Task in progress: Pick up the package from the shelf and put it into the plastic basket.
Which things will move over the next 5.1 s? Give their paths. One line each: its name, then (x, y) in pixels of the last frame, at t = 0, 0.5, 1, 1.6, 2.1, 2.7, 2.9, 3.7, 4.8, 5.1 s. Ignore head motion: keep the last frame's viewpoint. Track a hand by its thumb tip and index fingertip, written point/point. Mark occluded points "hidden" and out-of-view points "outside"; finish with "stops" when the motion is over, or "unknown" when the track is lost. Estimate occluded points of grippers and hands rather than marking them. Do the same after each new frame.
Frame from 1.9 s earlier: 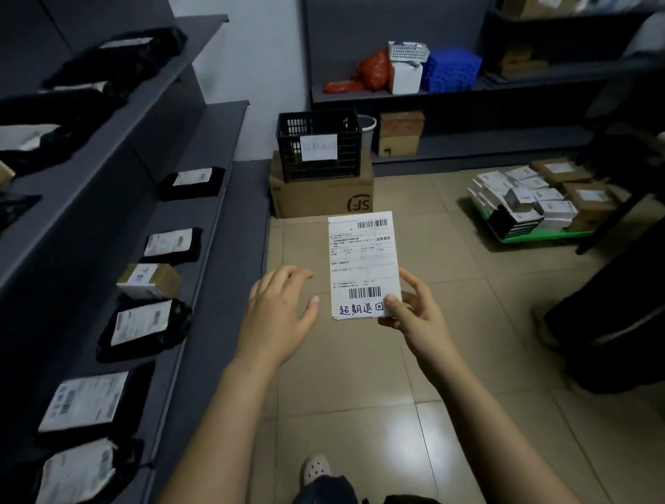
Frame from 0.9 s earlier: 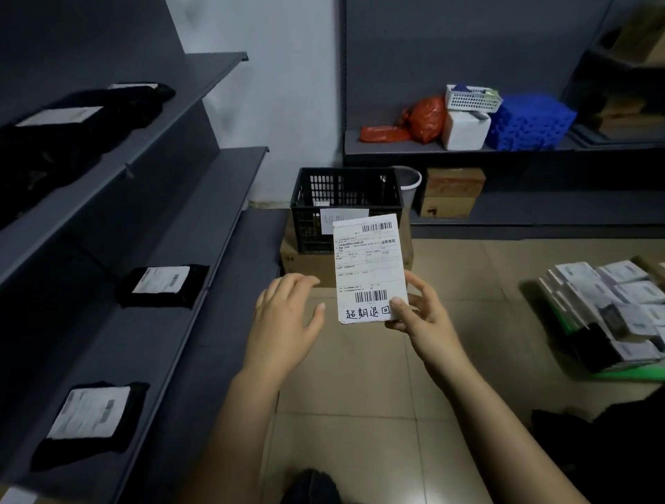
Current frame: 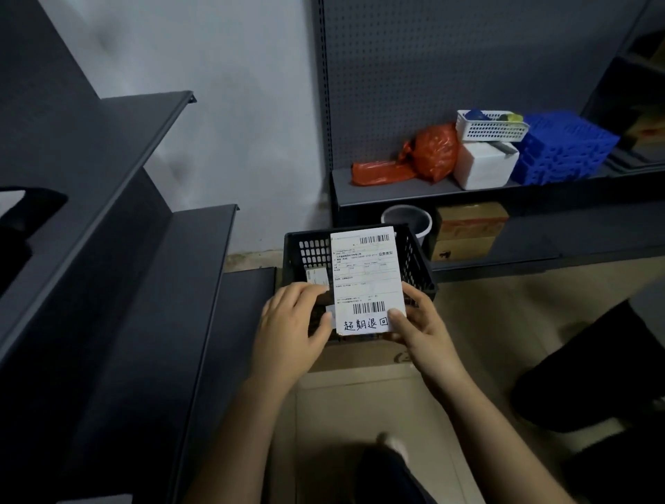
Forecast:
small flat package with white label: (367, 282) (356, 207) (347, 244) (341, 283) (335, 285) (333, 275) (333, 275) (333, 275) hidden hidden
left hand: (325, 313)/(321, 292) (332, 227)/(328, 214) (329, 260)/(328, 251) (327, 292)/(324, 283) (325, 299)/(322, 284) (323, 283)/(323, 274) (322, 260)/(320, 255) (238, 361)/(222, 372) unknown
right hand: (389, 312)/(397, 285) (372, 219)/(374, 207) (360, 253)/(362, 248) (352, 289)/(355, 286) (344, 292)/(348, 288) (343, 272)/(339, 269) (334, 254)/(332, 251) (252, 335)/(240, 335) unknown

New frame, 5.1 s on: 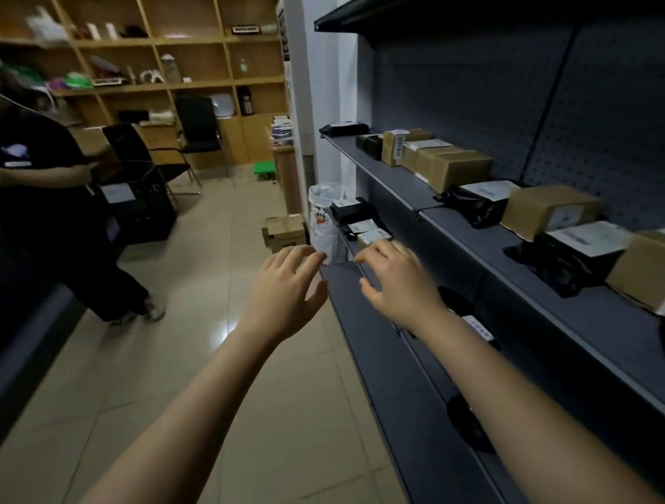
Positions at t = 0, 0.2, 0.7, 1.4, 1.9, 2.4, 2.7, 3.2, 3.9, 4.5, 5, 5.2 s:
flat black box with white label: (364, 141) (364, 141) (364, 141) (364, 141) (364, 141) (364, 141) (364, 141) (367, 133) (359, 126) (362, 98) (350, 104) (347, 108)
left hand: (322, 286)/(319, 261) (301, 254)/(300, 235) (253, 186)/(254, 175) (277, 146)/(277, 138) (306, 130)/(308, 125) (337, 130)/(342, 126) (351, 130)/(358, 128) (358, 134)/(368, 133) (351, 134)/(355, 129) (349, 113)/(355, 103) (348, 97)/(350, 90) (345, 98)/(349, 88)
right hand: (364, 278)/(360, 262) (340, 247)/(334, 234) (287, 190)/(284, 180) (295, 146)/(294, 139) (320, 136)/(321, 130) (349, 138)/(354, 132) (359, 138)/(364, 134) (357, 143)/(367, 143) (355, 134)/(362, 128) (352, 120)/(362, 111) (355, 107)/(363, 94) (351, 110)/(364, 100)

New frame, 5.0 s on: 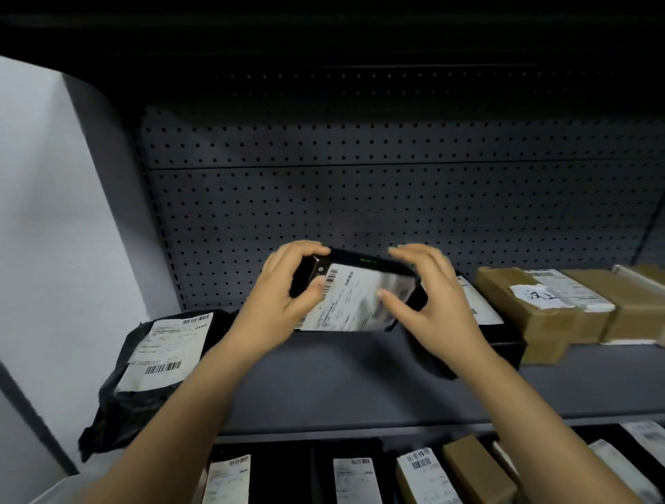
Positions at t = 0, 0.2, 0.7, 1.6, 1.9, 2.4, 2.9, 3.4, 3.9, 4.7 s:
flat black box with white label: (355, 293) (353, 308) (369, 283) (362, 260) (380, 256) (508, 314) outside hidden hidden hidden
left hand: (322, 278)/(331, 253) (336, 286)/(348, 251) (330, 296)/(303, 254) (328, 288)/(325, 271) (327, 292)/(329, 283) (406, 360)/(403, 333) outside unknown
right hand: (380, 292)/(387, 252) (365, 307)/(364, 263) (398, 275)/(398, 264) (395, 313)/(393, 280) (405, 311)/(410, 278) (531, 397)/(553, 354) outside unknown

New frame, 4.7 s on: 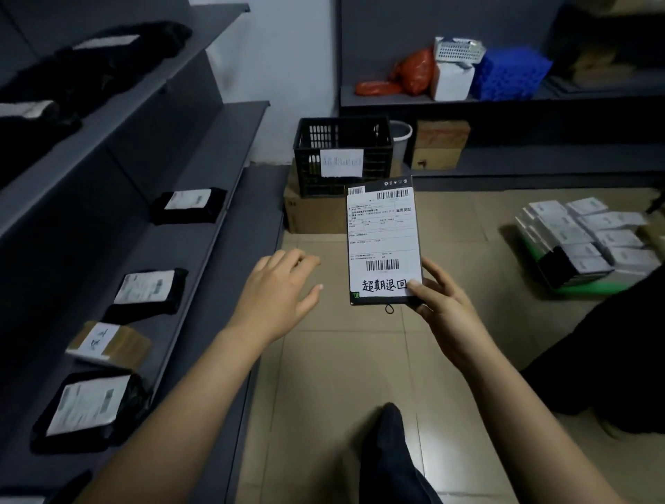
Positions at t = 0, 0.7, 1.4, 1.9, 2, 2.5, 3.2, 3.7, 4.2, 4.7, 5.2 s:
flat black box with white label: (382, 240) (356, 133) (349, 84) (354, 82) (353, 83) (349, 111) (350, 164) (349, 172) stops
left hand: (316, 285)/(311, 269) (320, 143)/(316, 141) (319, 89)/(318, 81) (329, 78)/(328, 73) (327, 79)/(327, 73) (327, 96)/(327, 100) (335, 155)/(334, 153) (338, 163)/(338, 163) (338, 161)/(338, 160) (330, 118)/(331, 114) (307, 77)/(305, 75)
right hand: (409, 285)/(413, 258) (368, 144)/(374, 137) (357, 88)/(363, 83) (361, 81)/(366, 80) (359, 82)/(365, 82) (353, 106)/(359, 110) (354, 159)/(358, 163) (353, 170)/(358, 170) (355, 163)/(356, 163) (347, 116)/(346, 114) (320, 73)/(315, 70)

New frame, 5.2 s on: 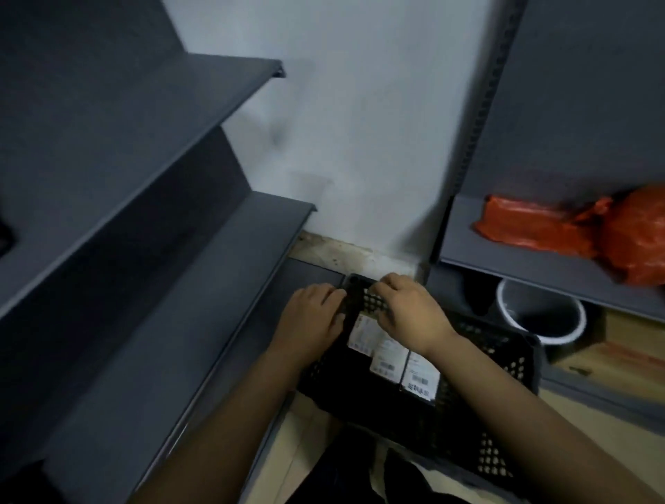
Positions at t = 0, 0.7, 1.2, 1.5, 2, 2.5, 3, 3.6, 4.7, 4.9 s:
left hand: (339, 318)/(339, 298) outside unknown
right hand: (376, 312)/(371, 290) outside unknown

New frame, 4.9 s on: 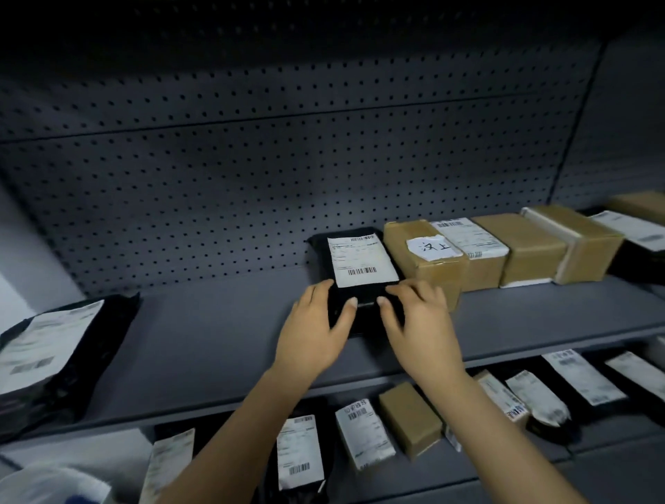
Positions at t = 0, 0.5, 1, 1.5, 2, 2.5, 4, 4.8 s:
black plastic-wrapped parcel: (356, 275) (360, 272) (353, 195) (345, 175) (331, 276) stops
brown cardboard box with handwritten labels: (426, 261) (426, 261) (426, 261) (426, 261) (426, 261) (426, 261) (420, 274) (417, 230)
left hand: (353, 298)/(334, 276) (348, 303)/(353, 283) (339, 282)/(318, 240) (328, 275)/(308, 228) (314, 308)/(319, 282) (317, 296)/(298, 266) (417, 298)/(397, 289) (418, 268)/(390, 227)
right hand: (384, 301)/(389, 292) (388, 289)/(388, 286) (383, 273)/(396, 237) (377, 263)/(392, 225) (353, 294)/(358, 280) (366, 291)/(371, 274) (449, 295)/(448, 269) (457, 255)/(450, 242)

